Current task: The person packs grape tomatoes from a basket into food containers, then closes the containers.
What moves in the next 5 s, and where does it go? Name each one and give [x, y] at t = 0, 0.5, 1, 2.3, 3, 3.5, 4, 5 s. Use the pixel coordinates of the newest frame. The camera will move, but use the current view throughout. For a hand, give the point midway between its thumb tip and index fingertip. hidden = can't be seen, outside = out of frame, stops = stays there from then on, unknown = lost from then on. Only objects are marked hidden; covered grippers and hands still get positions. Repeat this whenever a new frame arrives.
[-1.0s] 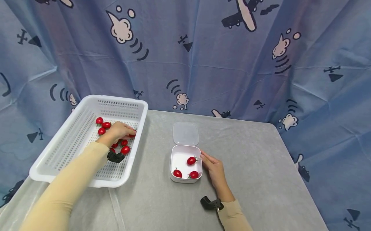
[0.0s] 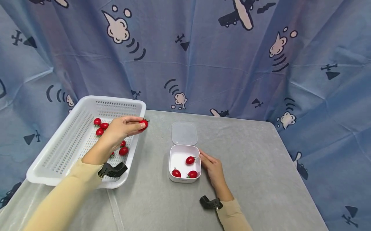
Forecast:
red grape tomato: [143, 125] [161, 138] [177, 148] [188, 163] [189, 166] [190, 166] [186, 162] [186, 162]
left hand: [151, 123] [169, 136] [185, 146] [197, 164] [198, 169] [197, 168] [195, 151] [143, 119]

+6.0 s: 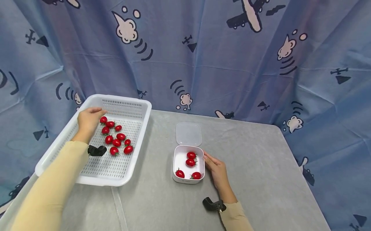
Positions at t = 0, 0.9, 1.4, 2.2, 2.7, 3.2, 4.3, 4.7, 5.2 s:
red grape tomato: [103, 120] [103, 120] [104, 120] [106, 116] [120, 107] [139, 113] [175, 141] [181, 147] [187, 150]
left hand: [112, 109] [109, 113] [113, 117] [113, 113] [127, 105] [145, 110] [180, 139] [186, 145] [193, 149]

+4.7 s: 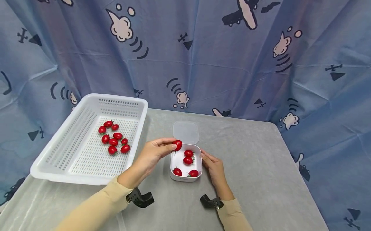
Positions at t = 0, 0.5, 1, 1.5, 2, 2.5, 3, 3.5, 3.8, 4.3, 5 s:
red grape tomato: [177, 145] [184, 148] [191, 155] [194, 160] [194, 163] [195, 165] stops
left hand: [183, 143] [190, 147] [198, 153] [201, 159] [202, 164] [203, 165] [203, 165] [197, 146] [186, 135] [155, 117] [128, 106]

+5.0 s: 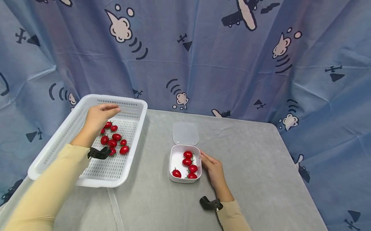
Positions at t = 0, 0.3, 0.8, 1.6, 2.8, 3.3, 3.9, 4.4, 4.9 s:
red grape tomato: [108, 124] [108, 124] [108, 124] [108, 124] [107, 124] [105, 121] [107, 117] [122, 111] [140, 116]
left hand: [127, 107] [119, 108] [113, 112] [113, 117] [117, 123] [115, 120] [116, 114] [130, 109] [148, 114]

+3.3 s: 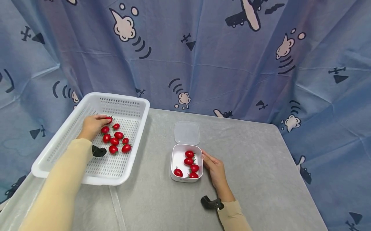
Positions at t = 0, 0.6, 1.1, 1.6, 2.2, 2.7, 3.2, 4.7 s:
red grape tomato: [108, 120] [110, 116] [125, 110] [143, 115] [163, 126] [173, 133] [179, 137] [185, 158]
left hand: [117, 119] [119, 112] [132, 108] [151, 113] [170, 124] [181, 130] [186, 135] [194, 158]

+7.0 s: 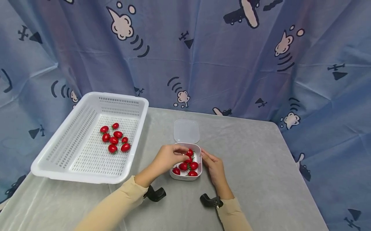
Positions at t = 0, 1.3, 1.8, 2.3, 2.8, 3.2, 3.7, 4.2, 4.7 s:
left hand: [195, 154] [144, 111] [126, 106] [120, 108] [120, 113] [121, 118] [123, 122] [124, 124] [123, 120]

